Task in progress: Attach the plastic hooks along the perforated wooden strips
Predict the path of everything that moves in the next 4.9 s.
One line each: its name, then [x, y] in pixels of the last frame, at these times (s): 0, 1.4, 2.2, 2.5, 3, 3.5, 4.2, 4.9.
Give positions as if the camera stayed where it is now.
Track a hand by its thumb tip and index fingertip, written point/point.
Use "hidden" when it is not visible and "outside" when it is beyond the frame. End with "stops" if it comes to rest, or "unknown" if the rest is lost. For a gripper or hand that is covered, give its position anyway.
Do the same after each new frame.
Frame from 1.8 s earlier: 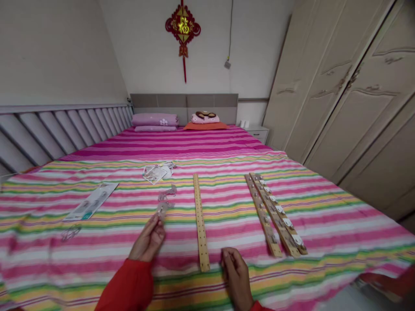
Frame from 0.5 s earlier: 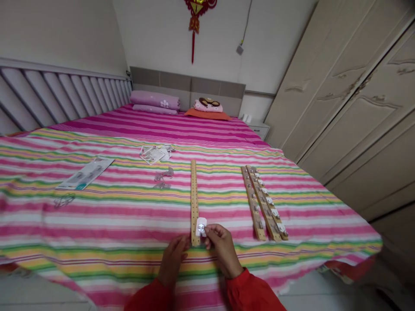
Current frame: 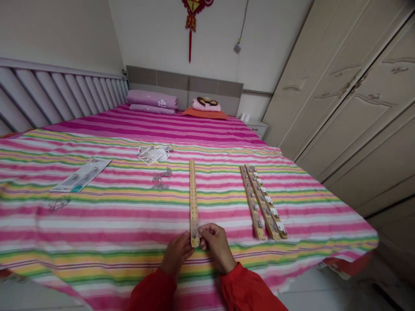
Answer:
clear plastic adhesive hook: hidden hidden hidden hidden hidden hidden [166, 185] [175, 192]
right hand: [198, 227]/[200, 232] [199, 233]/[202, 240] [198, 231]/[202, 241] [195, 231]/[195, 242] [195, 231]/[196, 242] [196, 230]/[196, 239] [200, 229]/[196, 241] [206, 227]/[204, 235]

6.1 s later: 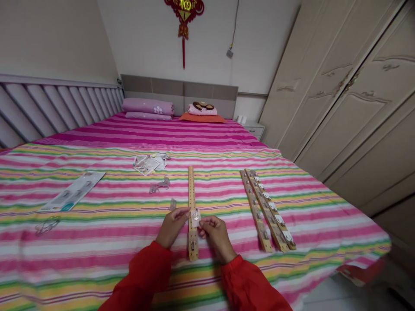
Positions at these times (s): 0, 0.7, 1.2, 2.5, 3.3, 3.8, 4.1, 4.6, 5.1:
clear plastic adhesive hook: [196, 218] [192, 223] [192, 220] [192, 224] stops
clear plastic adhesive hook: [173, 205] [173, 205] [173, 205] [173, 205] [173, 205] [173, 205] [173, 205] [173, 205] [182, 205]
left hand: [192, 212]/[192, 209] [190, 218]/[189, 207] [192, 219]/[190, 220] [191, 222]/[188, 222] [191, 224]/[191, 217] [191, 227]/[193, 216] [191, 226]/[192, 217] [175, 207]/[169, 209] [180, 212]/[182, 210]
right hand: [199, 221]/[201, 221] [197, 223]/[198, 221] [198, 212]/[198, 209] [195, 218]/[197, 218] [197, 219]/[193, 216] [197, 225]/[189, 214] [196, 226]/[190, 218] [200, 222]/[199, 215] [203, 216]/[201, 216]

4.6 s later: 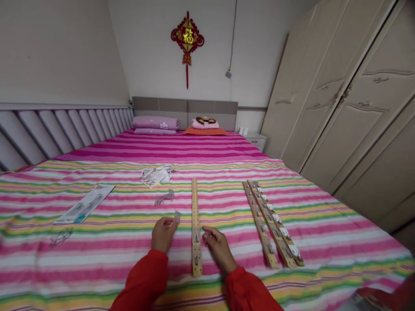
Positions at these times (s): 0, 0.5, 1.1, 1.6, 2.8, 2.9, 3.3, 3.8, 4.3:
clear plastic adhesive hook: [177, 217] [186, 217] [201, 233] [198, 226] [196, 218] [195, 218] [195, 220] stops
left hand: [179, 218]/[174, 221] [184, 223]/[185, 222] [193, 236]/[199, 236] [193, 219]/[196, 216] [194, 220]/[192, 219] [194, 220]/[192, 219] [194, 220]/[193, 214] [194, 223]/[196, 215] [194, 224]/[195, 214]
right hand: [203, 234]/[202, 227] [206, 228]/[204, 229] [205, 225]/[203, 228] [202, 226]/[200, 218] [198, 217]/[200, 217] [198, 218]/[200, 217] [199, 218]/[198, 214] [199, 222]/[193, 213] [199, 224]/[195, 214]

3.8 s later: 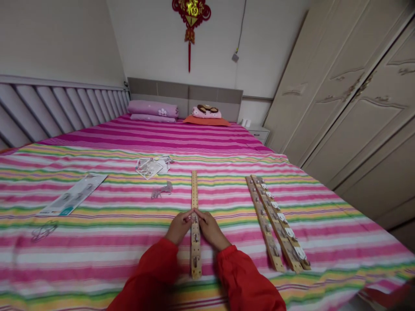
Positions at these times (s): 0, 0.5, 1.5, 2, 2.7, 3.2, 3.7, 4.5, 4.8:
clear plastic adhesive hook: hidden [155, 195] [155, 196] [153, 191] [168, 202] [173, 207] [186, 205] [193, 206] [197, 204]
left hand: [193, 220]/[196, 210] [194, 221]/[194, 209] [170, 199]/[169, 197] [159, 190]/[156, 192] [165, 204]/[166, 201] [172, 206]/[171, 205] [189, 204]/[186, 202] [191, 205]/[189, 206] [195, 202]/[194, 201]
right hand: [199, 217]/[192, 208] [199, 220]/[194, 209] [201, 218]/[199, 208] [201, 217]/[199, 209] [203, 215]/[201, 210] [204, 212]/[201, 209] [203, 213]/[201, 210] [206, 209]/[203, 206] [202, 203]/[200, 203]

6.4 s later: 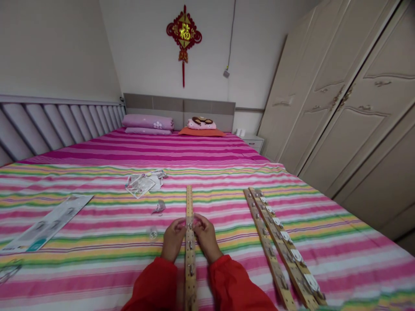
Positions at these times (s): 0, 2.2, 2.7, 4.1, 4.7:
perforated wooden strip: [190, 247] [194, 277] [194, 272] stops
clear plastic adhesive hook: [190, 224] [194, 260] stops
clear plastic adhesive hook: [152, 233] hidden [179, 246] [196, 240] [192, 241]
right hand: [192, 225]/[192, 215] [196, 253]/[194, 251] [203, 248]/[199, 243] [196, 242]/[196, 239] [195, 244]/[193, 236]

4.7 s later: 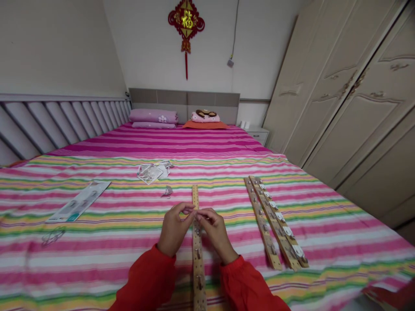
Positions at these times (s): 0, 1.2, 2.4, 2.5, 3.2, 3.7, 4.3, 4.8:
clear plastic adhesive hook: [165, 194] [165, 194] [165, 194] [165, 194] [164, 194] [164, 194] [192, 202] [201, 211]
left hand: [195, 212]/[195, 208] [195, 213]/[194, 211] [196, 214]/[198, 208] [196, 214]/[198, 208] [163, 197]/[164, 193] [162, 194]/[159, 194] [190, 207]/[190, 206] [197, 216]/[200, 216]
right hand: [197, 216]/[196, 211] [199, 213]/[198, 211] [200, 215]/[193, 206] [199, 214]/[193, 206] [201, 211]/[198, 204] [201, 210]/[198, 205] [207, 206]/[202, 212] [207, 208]/[204, 206]

